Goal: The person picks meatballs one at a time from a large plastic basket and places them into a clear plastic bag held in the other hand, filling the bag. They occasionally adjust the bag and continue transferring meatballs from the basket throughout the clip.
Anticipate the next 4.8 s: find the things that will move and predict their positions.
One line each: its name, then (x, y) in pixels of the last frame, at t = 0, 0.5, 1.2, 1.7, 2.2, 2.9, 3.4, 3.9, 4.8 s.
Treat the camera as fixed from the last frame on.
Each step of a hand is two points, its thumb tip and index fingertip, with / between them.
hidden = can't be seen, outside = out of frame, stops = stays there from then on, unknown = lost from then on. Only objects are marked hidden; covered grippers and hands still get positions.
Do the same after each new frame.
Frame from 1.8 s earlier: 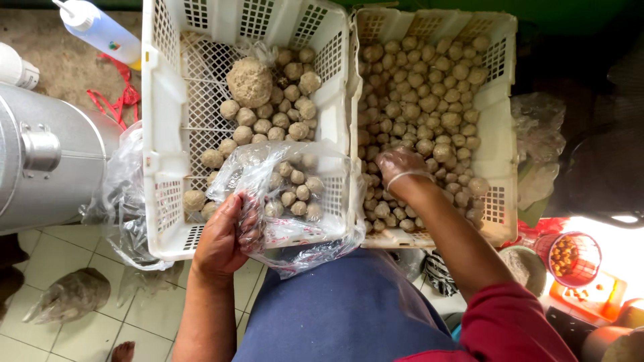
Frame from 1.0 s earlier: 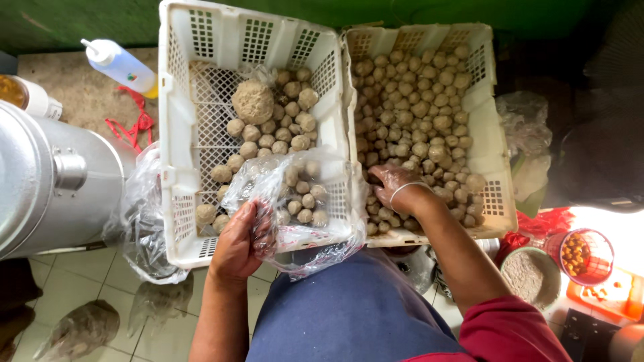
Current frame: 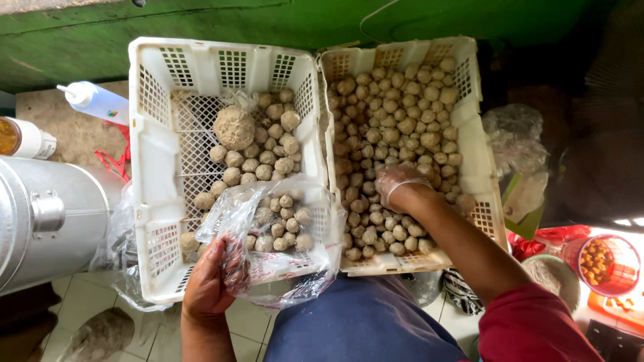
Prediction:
left hand: (217, 243)/(232, 240) (211, 251)/(230, 240) (228, 232)/(241, 229) (237, 226)/(250, 223) (231, 232)/(248, 225) (229, 229)/(251, 214) (232, 232)/(256, 212) (236, 231)/(261, 211) (230, 234)/(253, 212)
right hand: (391, 184)/(387, 179) (350, 171)/(346, 169) (335, 167)/(330, 153) (371, 167)/(371, 156) (347, 160)/(342, 145) (334, 216)/(325, 201) (349, 235)/(348, 225) (408, 184)/(412, 180) (393, 168)/(383, 161)

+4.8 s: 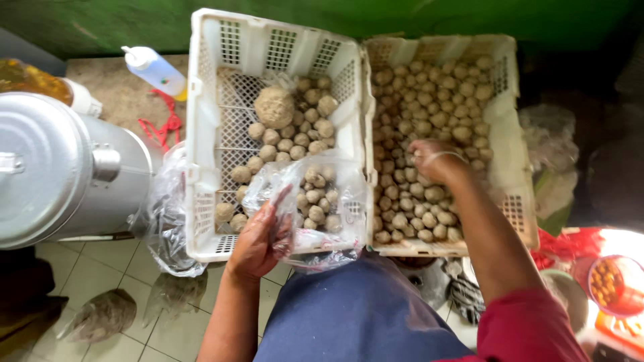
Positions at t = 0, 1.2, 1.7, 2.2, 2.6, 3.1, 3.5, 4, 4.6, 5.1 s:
left hand: (269, 206)/(289, 189) (285, 221)/(294, 195) (286, 224)/(293, 194) (284, 225)/(292, 196) (285, 227)/(291, 197) (281, 225)/(289, 193) (284, 227)/(289, 194) (284, 225)/(288, 193) (287, 223)/(292, 190) (287, 238)/(285, 193)
right hand: (421, 161)/(412, 155) (407, 199)/(403, 187) (393, 189)/(383, 177) (373, 211)/(366, 193) (436, 221)/(417, 206) (331, 237)/(324, 219) (435, 213)/(427, 200) (442, 199)/(445, 180) (413, 222)/(406, 208) (336, 229)/(328, 203)

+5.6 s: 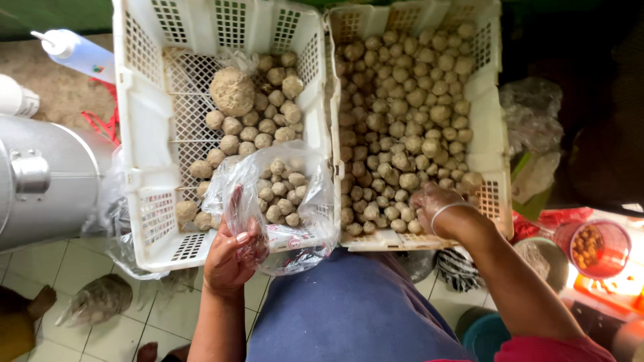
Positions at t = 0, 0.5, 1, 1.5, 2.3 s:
left hand: (243, 238)/(240, 189) (245, 233)/(240, 181) (255, 234)/(253, 179) (263, 231)/(260, 176) (251, 240)/(250, 183)
right hand: (420, 205)/(420, 200) (341, 206)/(332, 185) (414, 186)/(415, 174) (379, 197)/(379, 181) (438, 181)/(436, 169)

